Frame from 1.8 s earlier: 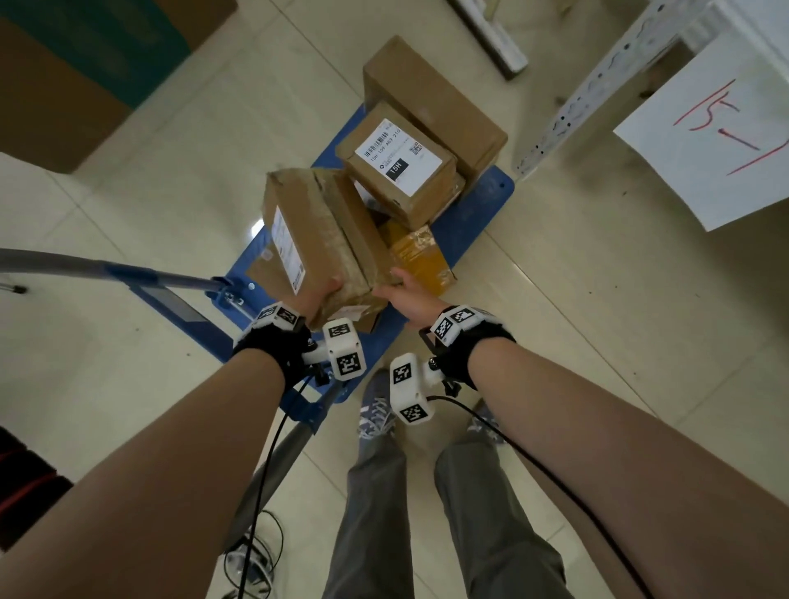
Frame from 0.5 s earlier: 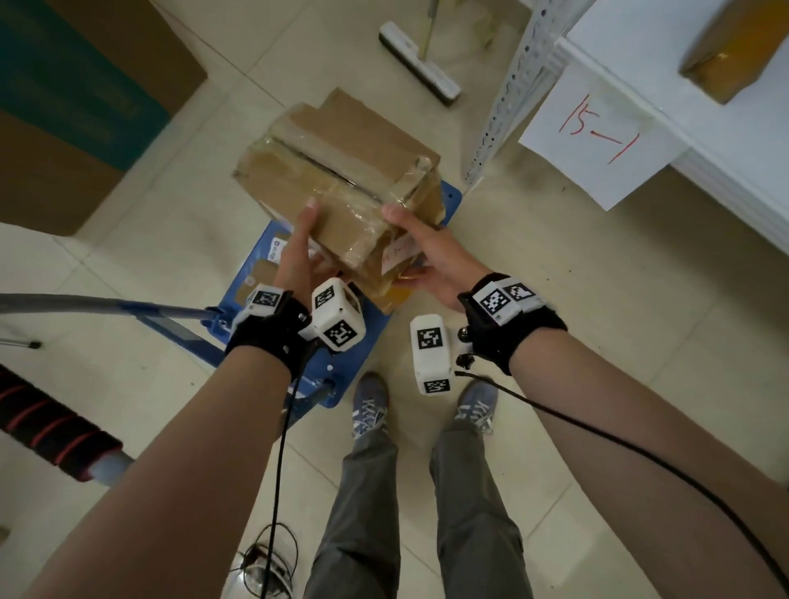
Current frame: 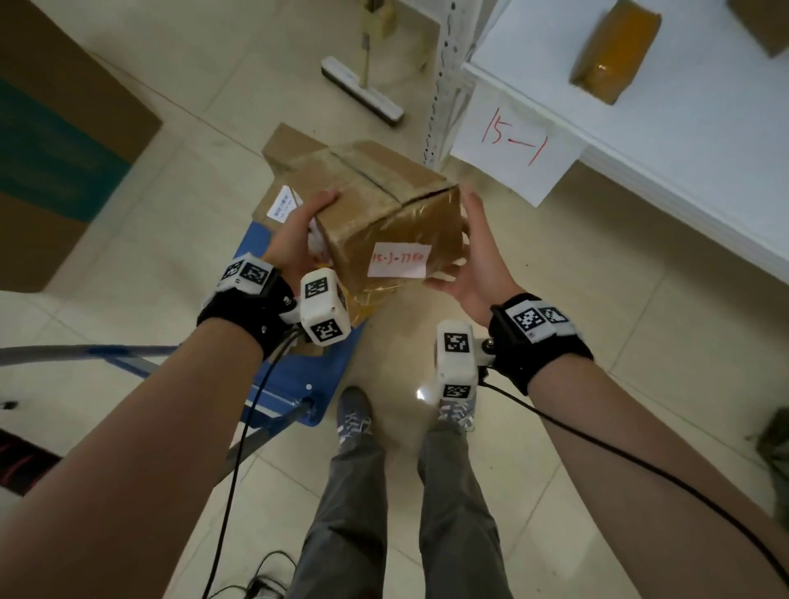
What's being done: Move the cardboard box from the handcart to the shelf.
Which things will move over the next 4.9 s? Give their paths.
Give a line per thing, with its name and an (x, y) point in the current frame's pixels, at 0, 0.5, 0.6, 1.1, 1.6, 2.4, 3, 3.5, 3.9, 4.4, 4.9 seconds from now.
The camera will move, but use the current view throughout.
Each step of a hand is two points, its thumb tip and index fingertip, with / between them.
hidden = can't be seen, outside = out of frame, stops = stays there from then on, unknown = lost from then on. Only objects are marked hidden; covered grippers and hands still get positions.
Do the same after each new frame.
large taped cardboard box: (376, 220) (466, 197) (483, 186) (759, 40) hidden hidden hidden hidden hidden hidden hidden
left hand: (339, 197)/(347, 211) (418, 138)/(426, 178) (443, 103)/(442, 163) unknown
right hand: (463, 191)/(431, 214) (573, 128)/(521, 165) (596, 119)/(546, 166) unknown

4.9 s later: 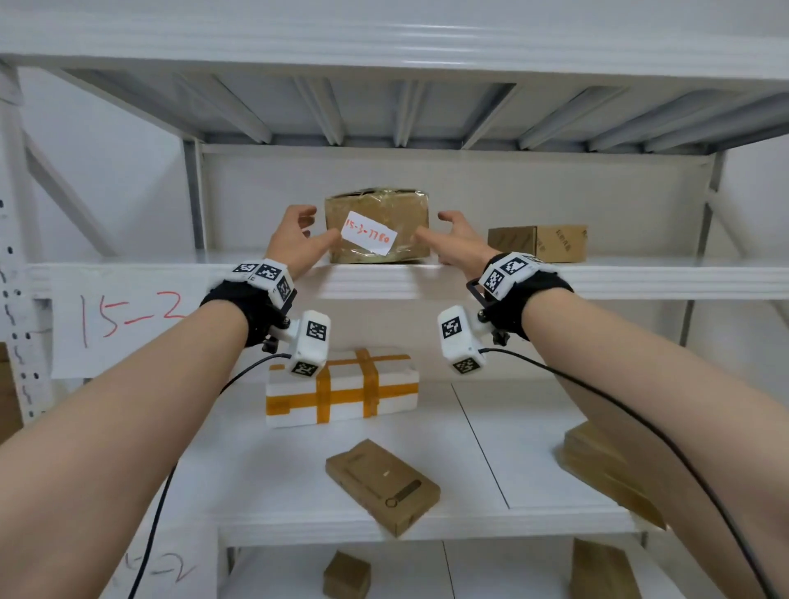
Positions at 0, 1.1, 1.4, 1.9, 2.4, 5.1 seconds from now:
left hand: (339, 232)/(314, 212) (366, 394)/(355, 425) (328, 478)/(327, 533) outside outside outside
right hand: (405, 230)/(435, 215) (387, 409)/(412, 428) (333, 505)/(349, 536) outside outside outside

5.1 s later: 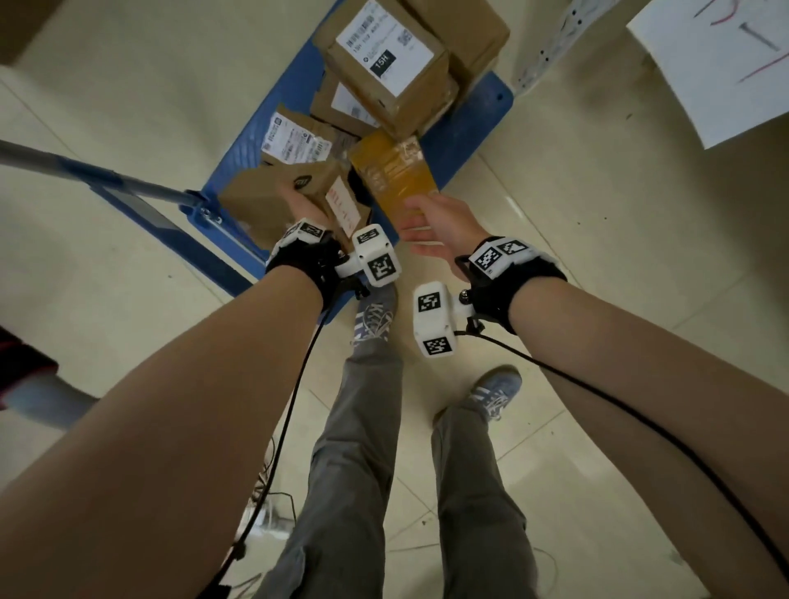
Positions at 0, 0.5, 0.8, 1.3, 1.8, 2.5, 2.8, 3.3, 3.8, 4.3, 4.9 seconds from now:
small narrow cardboard box: (302, 200) (424, 271) (570, 367) outside hidden hidden outside outside outside outside outside
left hand: (288, 191)/(316, 206) (395, 193)/(415, 232) (531, 241)/(500, 278) (739, 302)/(633, 331) outside outside outside outside outside outside outside
right hand: (408, 202)/(401, 207) (459, 218)/(451, 218) (541, 230)/(517, 245) (775, 328)/(739, 350) outside outside outside outside outside outside outside

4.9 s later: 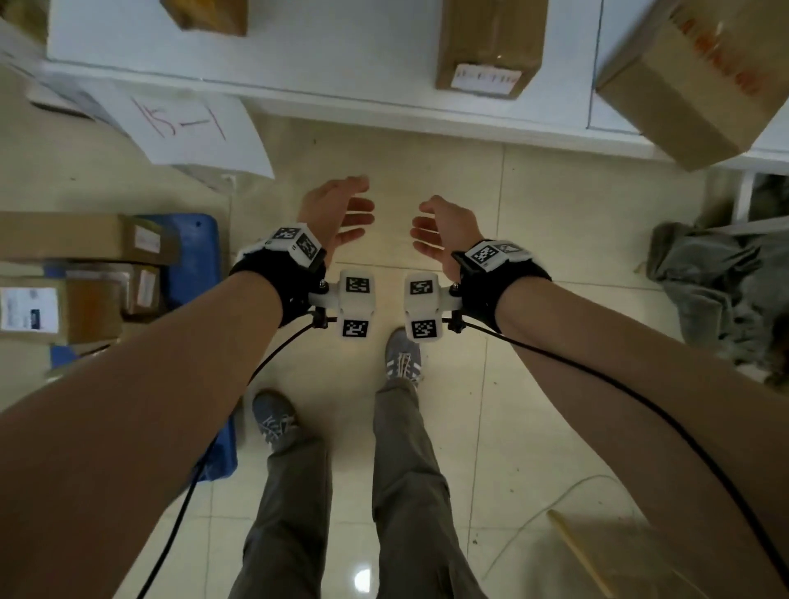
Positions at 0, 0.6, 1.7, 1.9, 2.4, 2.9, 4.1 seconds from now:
cardboard box with 15H shipping label: (55, 310) (55, 310) (39, 305) (36, 306) (37, 306) (31, 302) hidden
left hand: (368, 181)/(373, 190) (221, 353)/(211, 363) (54, 322)/(95, 332) (52, 321)/(86, 327) (42, 324)/(78, 318) (23, 356)/(51, 360) unknown
right hand: (425, 209)/(418, 214) (276, 332)/(271, 338) (157, 324)/(158, 333) (169, 329)/(169, 338) (178, 328)/(174, 339) (98, 317)/(133, 315) unknown

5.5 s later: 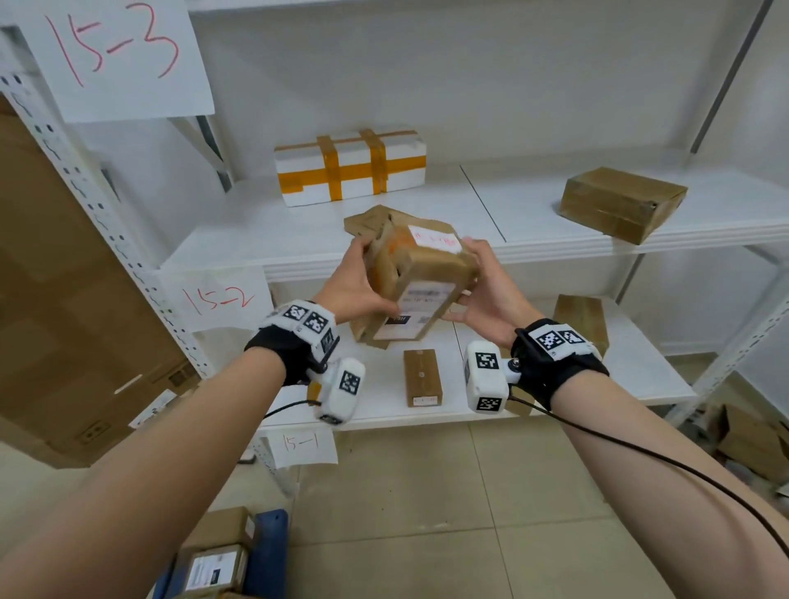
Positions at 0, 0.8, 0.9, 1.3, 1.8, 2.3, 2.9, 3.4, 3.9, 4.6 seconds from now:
cardboard box with 15H shipping label: (413, 279) (453, 304) (459, 303) (485, 301) (553, 223) (653, 66) outside outside outside outside
left hand: (403, 309)/(377, 247) (428, 335)/(417, 257) (431, 334)/(420, 256) (445, 338)/(442, 252) (525, 278)/(515, 160) (608, 138)/outside outside outside outside outside
right hand: (460, 245)/(434, 254) (494, 258)/(457, 282) (497, 259)/(464, 284) (526, 259)/(495, 284) (597, 171)/(560, 197) outside/(697, 36) outside outside outside outside

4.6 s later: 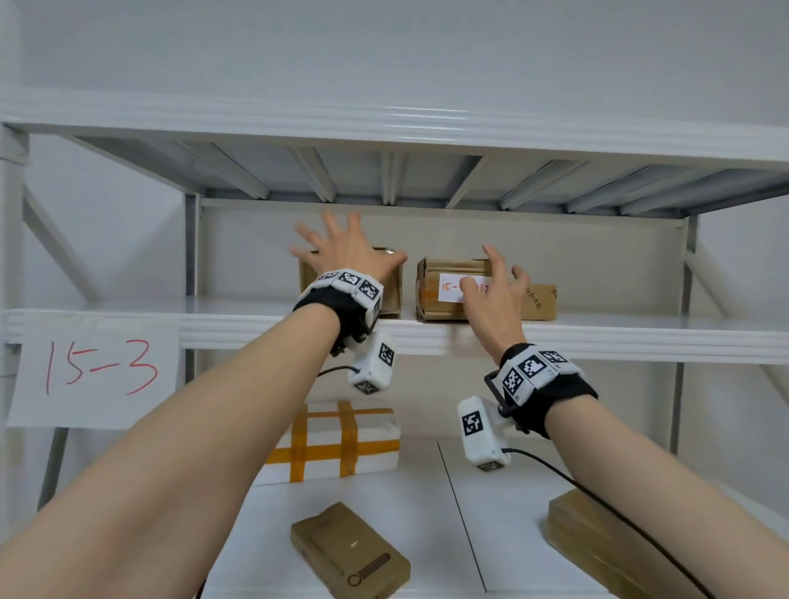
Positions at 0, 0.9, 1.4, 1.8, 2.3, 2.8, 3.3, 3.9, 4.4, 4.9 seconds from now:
large taped cardboard box: (357, 279) (281, 280) (274, 277) (271, 280) hidden hidden hidden hidden hidden hidden
cardboard box with 15H shipping label: (455, 289) (439, 289) (443, 289) (445, 292) hidden hidden hidden hidden hidden hidden
left hand: (404, 253)/(357, 219) (317, 259)/(268, 249) (304, 266)/(249, 230) (290, 288)/(244, 249) (276, 425)/(259, 398) outside outside outside outside outside
right hand: (466, 281)/(484, 247) (407, 293)/(460, 260) (412, 308)/(473, 253) (447, 323)/(484, 288) (315, 479)/(323, 457) outside outside outside outside outside

